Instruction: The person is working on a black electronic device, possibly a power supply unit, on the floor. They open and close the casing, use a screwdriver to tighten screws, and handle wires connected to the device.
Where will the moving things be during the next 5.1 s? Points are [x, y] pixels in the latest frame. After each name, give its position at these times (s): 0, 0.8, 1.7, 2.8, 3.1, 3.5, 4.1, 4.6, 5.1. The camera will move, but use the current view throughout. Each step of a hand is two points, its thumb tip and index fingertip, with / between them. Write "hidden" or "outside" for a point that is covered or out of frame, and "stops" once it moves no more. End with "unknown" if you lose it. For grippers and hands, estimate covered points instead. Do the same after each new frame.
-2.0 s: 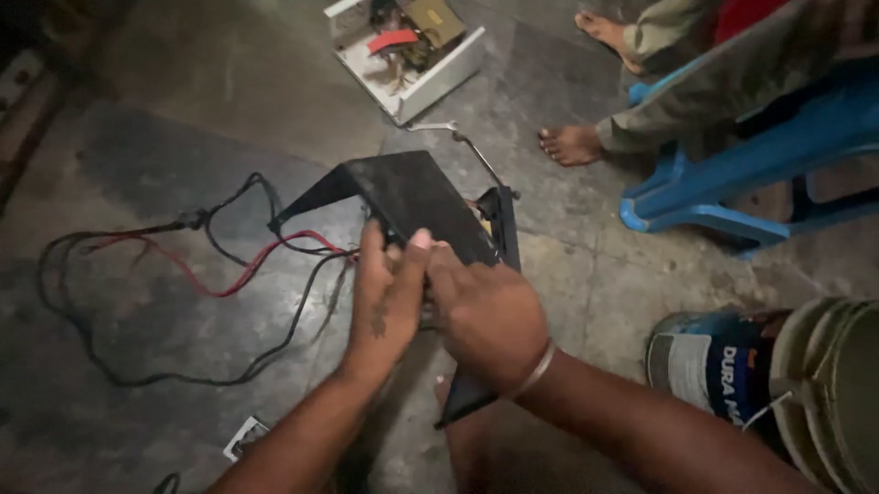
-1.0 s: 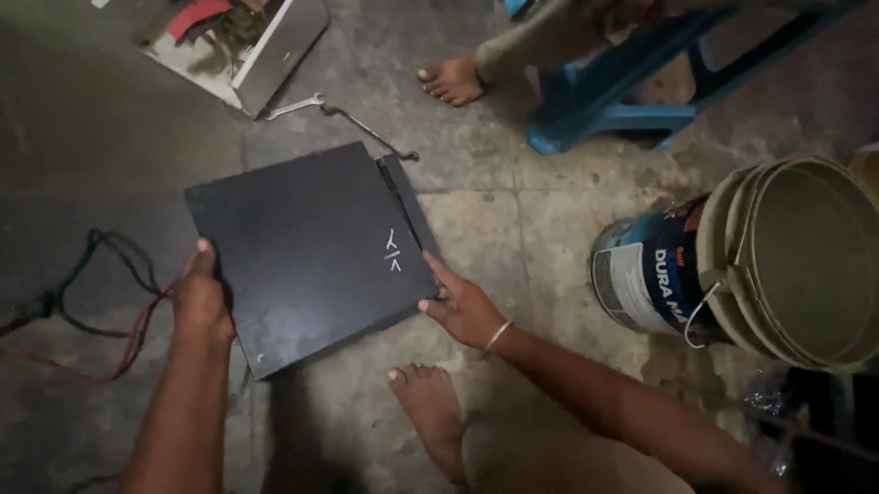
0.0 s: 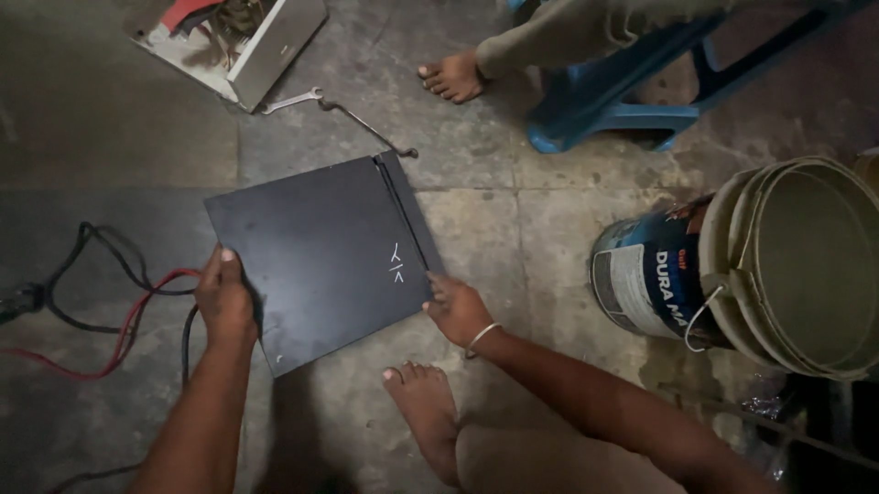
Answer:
black metal casing cover: [316, 263] [317, 260] [322, 265] [337, 264] [303, 276] [232, 297] [263, 276] [234, 301] [232, 304]
left hand: [230, 253]/[234, 239] [238, 255]/[235, 235] [251, 265]/[214, 244] [269, 313]/[271, 327] [232, 333]/[218, 348] [228, 381]/[194, 402] [224, 390]/[212, 396] [226, 384]/[202, 398] [221, 388]/[215, 393]
right hand: [427, 308]/[429, 274] [432, 306]/[428, 273] [439, 306]/[437, 283] [465, 335]/[466, 324] [470, 258]/[478, 258] [220, 171]/[235, 152] [172, 185]/[218, 187] [118, 241]/[149, 247] [124, 253]/[147, 252]

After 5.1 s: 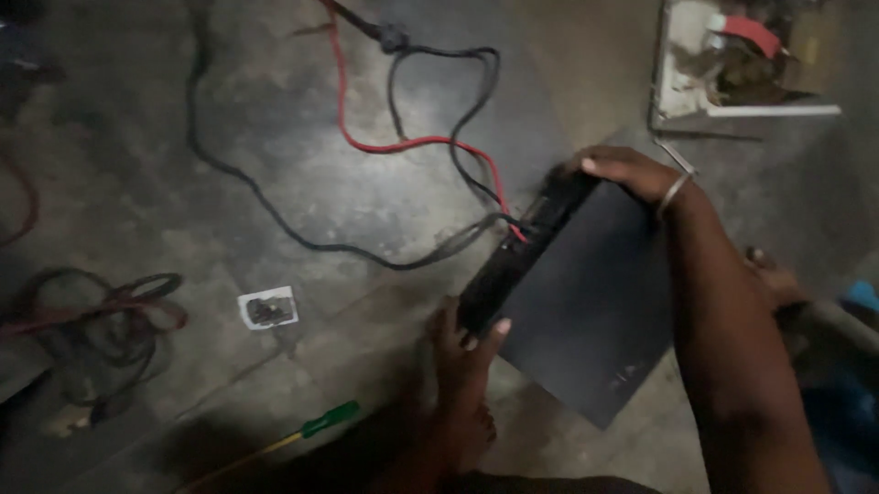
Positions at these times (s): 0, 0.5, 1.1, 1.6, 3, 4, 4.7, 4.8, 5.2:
black metal casing cover: [593, 302] [608, 298] [599, 298] [608, 295] [585, 316] [579, 338] [602, 322] [594, 320] [593, 323]
black power supply unit with cables: [570, 288] [570, 288] [570, 288] [570, 288] [570, 288] [570, 288] [570, 288] [570, 288] [512, 291]
left hand: [506, 328]/[462, 300] [522, 340]/[474, 295] [510, 340]/[466, 302] [525, 356]/[471, 306] [589, 267]/[567, 207] [605, 235]/[574, 216] [617, 239]/[603, 195] [614, 247]/[594, 194] [537, 384]/[517, 341]
right hand: [588, 170]/[572, 173] [607, 184]/[585, 168] [607, 182]/[585, 174] [617, 186]/[592, 171] [673, 346]/[686, 333] [674, 318]/[685, 313] [663, 319]/[705, 314] [661, 317]/[695, 311] [618, 402]/[645, 379]

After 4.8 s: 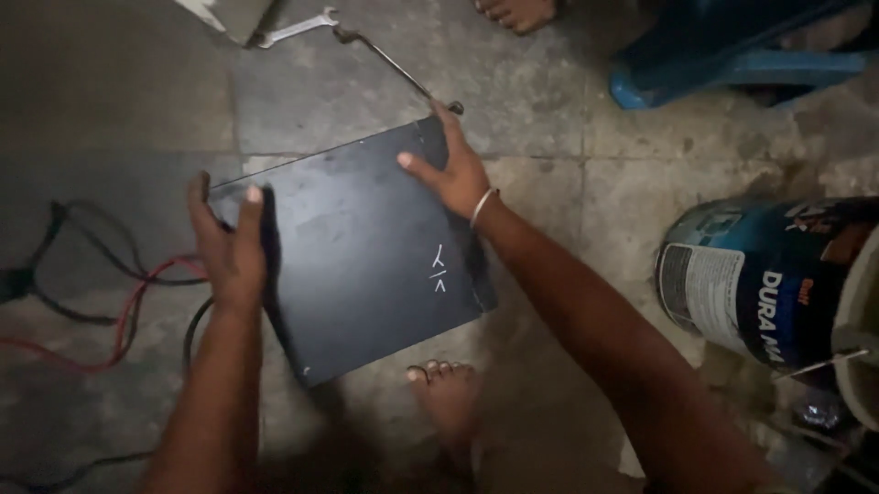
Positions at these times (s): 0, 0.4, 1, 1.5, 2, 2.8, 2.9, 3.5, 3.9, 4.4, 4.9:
black metal casing cover: [354, 244] [342, 259] [350, 260] [347, 244] [352, 256] [346, 256] [353, 261] [351, 266] [348, 256] [349, 263] [366, 262]
black power supply unit with cables: [364, 247] [352, 255] [353, 250] [347, 231] [357, 241] [350, 243] [355, 248] [356, 254] [353, 244] [357, 252] [373, 259]
pen with blue cap: hidden hidden hidden [435, 340] [458, 370] stops
left hand: [263, 199]/[203, 179] [340, 367]/[313, 342] [343, 376]/[309, 338] [328, 363]/[311, 328] [327, 374]/[308, 339] [341, 379]/[283, 342] [344, 380]/[287, 338] [346, 380]/[278, 340] [353, 380]/[279, 335] [352, 350]/[263, 322] [216, 197]/[211, 179]
right hand: [405, 161]/[441, 102] [449, 270]/[463, 215] [469, 326]/[476, 274] [472, 355]/[468, 337] [473, 344]/[491, 285] [473, 329]/[490, 280] [479, 327]/[486, 282] [484, 307]/[491, 276] [464, 342]/[486, 281] [454, 285]/[466, 226] [419, 242]/[457, 164]

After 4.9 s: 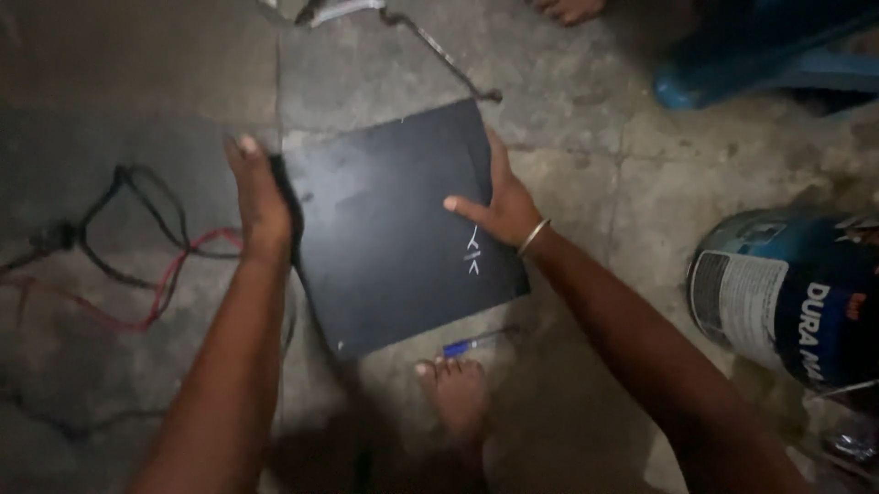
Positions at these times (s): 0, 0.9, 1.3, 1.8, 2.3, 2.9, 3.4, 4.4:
black metal casing cover: [396, 224] [388, 216] [410, 232] [423, 199] [365, 224] [360, 225] [368, 221] [410, 203]
black power supply unit with cables: [401, 226] [398, 217] [417, 233] [429, 199] [365, 221] [367, 217] [374, 213] [374, 213]
left hand: [250, 147]/[245, 136] [340, 310]/[282, 275] [342, 327]/[319, 305] [366, 314]/[334, 295] [371, 326]/[355, 321] [366, 324]/[341, 319] [372, 322]/[346, 310] [424, 403]/[400, 370]
right hand: [450, 204]/[493, 124] [477, 174]/[497, 128] [515, 287]/[524, 244] [525, 226]/[535, 202] [296, 162]/[269, 80] [233, 152]/[245, 121] [248, 156]/[236, 115] [539, 265]/[490, 277]

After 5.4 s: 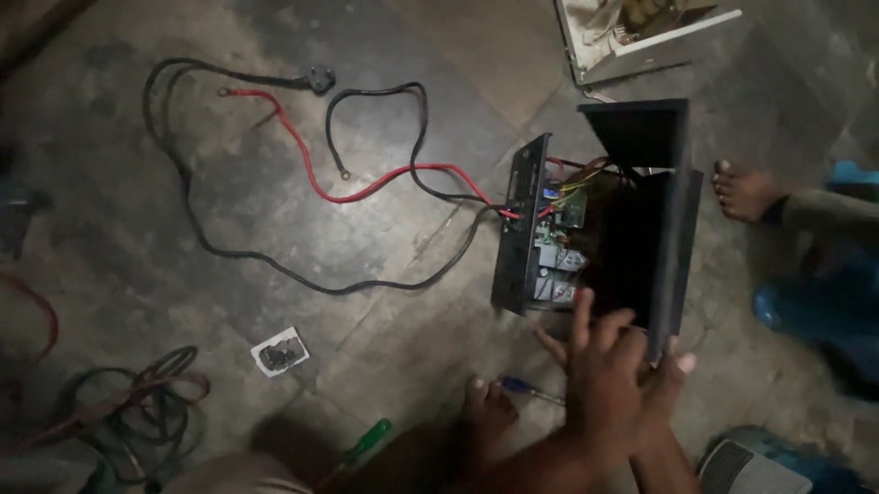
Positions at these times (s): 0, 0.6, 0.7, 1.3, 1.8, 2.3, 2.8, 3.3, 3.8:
black metal casing cover: [659, 213] [619, 229] [616, 222] [590, 219] [620, 224] [613, 221] [620, 228] [611, 227] [611, 222]
black power supply unit with cables: [577, 240] [577, 240] [577, 240] [577, 240] [591, 227] [587, 227] [600, 233] [593, 233] [596, 227]
left hand: [682, 361]/[643, 350] [572, 306]/[554, 261] [575, 306]/[558, 262] [553, 298]/[523, 272] [580, 313]/[537, 260] [572, 314]/[518, 253] [567, 307]/[511, 248] [572, 228]/[517, 178] [576, 233]/[502, 180]
right hand: [655, 335]/[603, 322] [636, 322]/[593, 312] [632, 324]/[586, 312] [627, 319]/[598, 310] [618, 311]/[650, 300] [625, 310]/[646, 294] [641, 319]/[653, 306] [649, 250]/[670, 228] [631, 253]/[675, 219]

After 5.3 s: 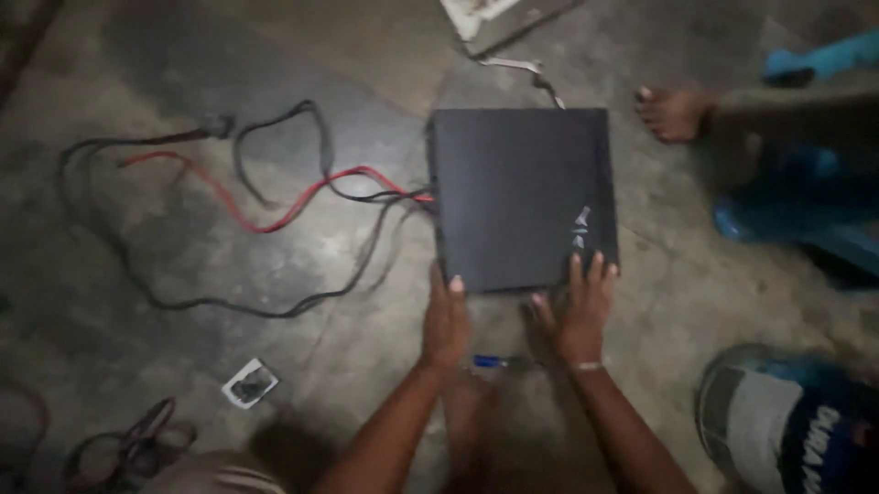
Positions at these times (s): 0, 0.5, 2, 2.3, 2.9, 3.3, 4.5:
black metal casing cover: [522, 199] [535, 196] [561, 189] stops
black power supply unit with cables: [522, 203] [528, 203] [556, 191] stops
green and yellow screwdriver: hidden [330, 458] outside [396, 431] [463, 384] [460, 383] [503, 381]
small white tray of screws: [250, 384] [250, 384] [259, 396] [266, 370] [291, 326] [296, 316] [307, 338]
left hand: [458, 282]/[433, 265] [467, 281]/[424, 287] [258, 400]/[253, 388] [259, 363]/[258, 356] [278, 336]/[281, 328] [295, 332]/[294, 325] [303, 336]/[303, 336]
right hand: [535, 297]/[580, 257] [512, 309]/[535, 256] [369, 483]/[351, 479] [436, 400]/[429, 388] [492, 391]/[487, 367] [486, 394]/[483, 369] [528, 384]/[526, 372]

